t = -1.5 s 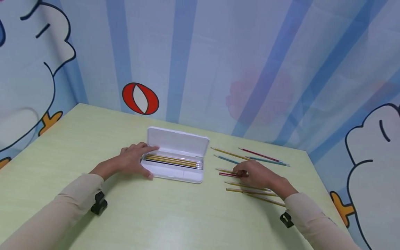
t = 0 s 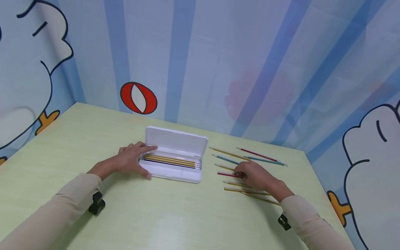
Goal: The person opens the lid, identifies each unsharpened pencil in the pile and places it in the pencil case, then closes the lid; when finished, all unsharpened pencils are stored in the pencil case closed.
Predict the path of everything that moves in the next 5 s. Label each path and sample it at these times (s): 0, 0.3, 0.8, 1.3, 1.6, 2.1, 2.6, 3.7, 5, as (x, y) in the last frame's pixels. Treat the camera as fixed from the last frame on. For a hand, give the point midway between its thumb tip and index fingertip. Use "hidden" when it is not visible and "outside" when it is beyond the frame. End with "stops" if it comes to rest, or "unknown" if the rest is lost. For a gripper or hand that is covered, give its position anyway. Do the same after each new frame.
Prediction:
red unsharpened pencil: (241, 176) (241, 177) (241, 176) (241, 176) (242, 175) (239, 173) (234, 172) (200, 164) (172, 158)
right hand: (235, 173) (233, 172) (232, 172) (231, 169) (230, 166) (228, 165) (222, 163) (192, 160) (170, 156)

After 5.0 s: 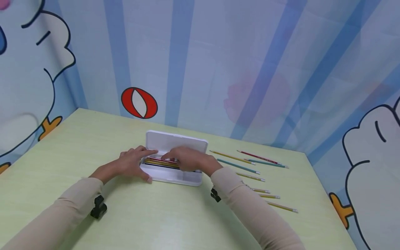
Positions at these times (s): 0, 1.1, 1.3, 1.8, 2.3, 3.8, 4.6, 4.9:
yellow unsharpened pencil: (259, 195) (259, 195) (259, 195) (259, 195) (259, 195) (259, 195) (244, 192) (244, 192)
right hand: (171, 160) (170, 160) (175, 160) (199, 163) (221, 169) (242, 187) stops

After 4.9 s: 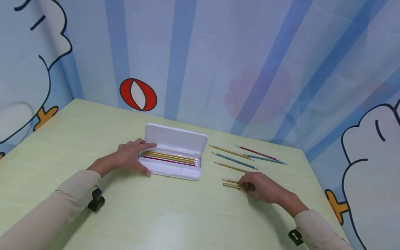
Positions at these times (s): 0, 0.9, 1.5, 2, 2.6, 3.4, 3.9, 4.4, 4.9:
yellow unsharpened pencil: (248, 189) (248, 188) (248, 182) (241, 178) (236, 175) (216, 168) (198, 161) (179, 157) (172, 158)
right hand: (239, 184) (238, 183) (234, 171) (228, 166) (223, 165) (207, 160) (190, 157) (177, 154) (169, 154)

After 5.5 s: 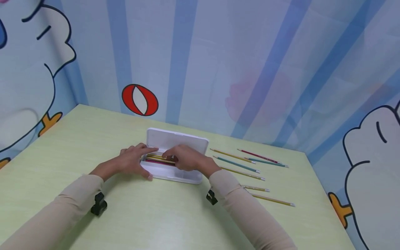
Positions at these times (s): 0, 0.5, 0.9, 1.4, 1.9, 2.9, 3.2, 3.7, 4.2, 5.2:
white plastic pencil case: (176, 158) (176, 158) (176, 158) (176, 158) (175, 158) (174, 159) (172, 160) (173, 166) stops
left hand: (160, 160) (159, 160) (159, 160) (159, 160) (160, 160) (152, 158) (148, 146) (167, 159) (172, 172) (172, 177)
right hand: (171, 159) (173, 159) (176, 157) (177, 149) (186, 136) (187, 143) (186, 148) (185, 159) (181, 171) unknown

